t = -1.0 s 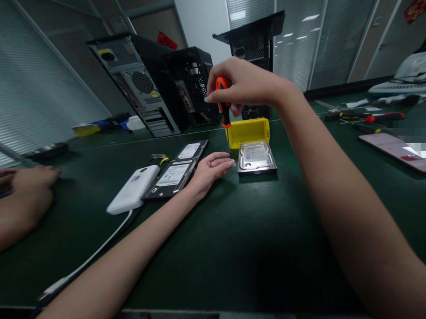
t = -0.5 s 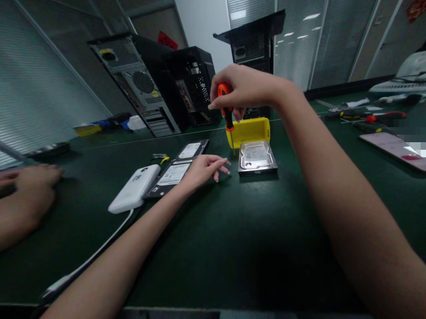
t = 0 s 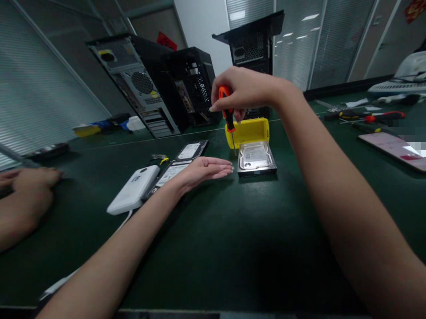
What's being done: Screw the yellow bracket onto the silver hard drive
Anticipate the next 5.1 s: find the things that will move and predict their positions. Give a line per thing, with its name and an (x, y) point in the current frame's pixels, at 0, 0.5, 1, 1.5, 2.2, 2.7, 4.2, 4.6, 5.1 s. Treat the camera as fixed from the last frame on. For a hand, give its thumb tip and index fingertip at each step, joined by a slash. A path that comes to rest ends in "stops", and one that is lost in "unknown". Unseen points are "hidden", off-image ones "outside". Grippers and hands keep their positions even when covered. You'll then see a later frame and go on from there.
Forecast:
left hand: (227, 169)/(232, 165) (234, 164)/(237, 166) (233, 168)/(238, 163) (232, 168)/(243, 163) (233, 173)/(237, 149) (237, 172)/(241, 149) (235, 177)/(241, 151) (235, 178)/(239, 172) (236, 180)/(238, 181)

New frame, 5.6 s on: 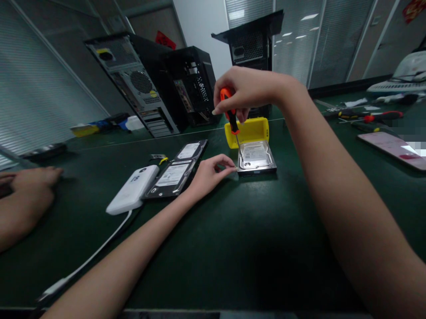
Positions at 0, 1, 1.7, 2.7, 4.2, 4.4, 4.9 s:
orange and black screwdriver: (233, 122) (225, 131) stops
right hand: (216, 116)/(219, 112) (209, 126)/(210, 121) (208, 127)/(210, 123) (209, 130)/(210, 126) (212, 125)/(212, 126) (212, 126)/(211, 127) (207, 128)/(216, 126)

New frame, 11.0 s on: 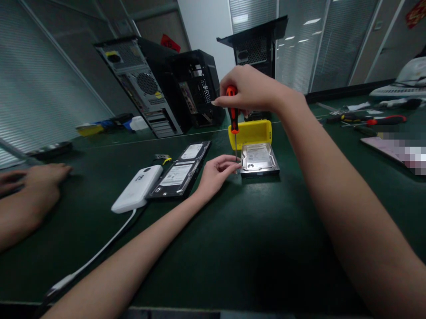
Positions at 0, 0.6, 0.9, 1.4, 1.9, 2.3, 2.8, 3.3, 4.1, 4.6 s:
orange and black screwdriver: (234, 120) (232, 125) (234, 128) (231, 131) (233, 132) (231, 134) (232, 135) (229, 137) (231, 131) (231, 132)
small metal screw: (238, 162) (238, 166) (240, 168) stops
left hand: (240, 166)/(239, 162) (242, 170)/(240, 163) (242, 170)/(240, 168) (243, 171)/(239, 171) (244, 172)/(241, 172) (245, 173)/(243, 173) (244, 172)/(242, 173) stops
right hand: (215, 106)/(227, 109) (215, 110)/(226, 112) (215, 115)/(224, 115) (214, 119)/(223, 118) (214, 120)/(223, 118) (213, 124)/(221, 119) (212, 123)/(220, 119) (210, 126)/(218, 122) (212, 118)/(220, 116) (213, 120)/(222, 118)

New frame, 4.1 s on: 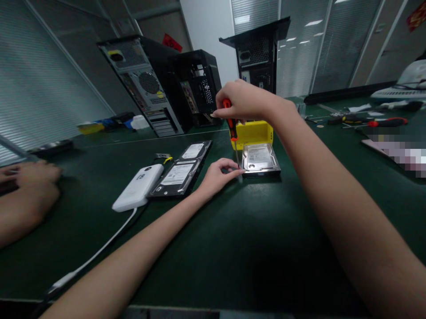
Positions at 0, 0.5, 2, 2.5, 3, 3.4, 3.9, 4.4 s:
right hand: (214, 117)/(222, 115) (215, 119)/(224, 117) (214, 124)/(223, 121) (214, 127)/(222, 123) (213, 128)/(221, 124) (213, 128)/(220, 123) (213, 129)/(219, 125) (214, 124)/(223, 121)

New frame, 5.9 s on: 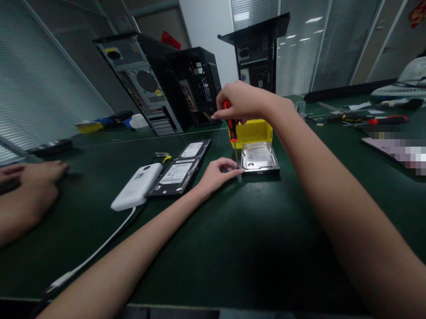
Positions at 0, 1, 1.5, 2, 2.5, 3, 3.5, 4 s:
orange and black screwdriver: (232, 131) (231, 129) (230, 118) (234, 110) stops
left hand: (243, 171)/(239, 171) (243, 170)/(238, 170) (235, 159)/(231, 176) (240, 167)/(241, 166) (233, 168)/(234, 166) (232, 171)/(232, 168) (232, 172)/(233, 172) (234, 163)/(236, 163)
right hand: (215, 119)/(221, 114) (213, 116)/(221, 114) (213, 101)/(222, 103) (218, 90)/(225, 91) (220, 92)/(227, 95) (222, 93)/(229, 97) (220, 92)/(229, 97) (220, 96)/(231, 99)

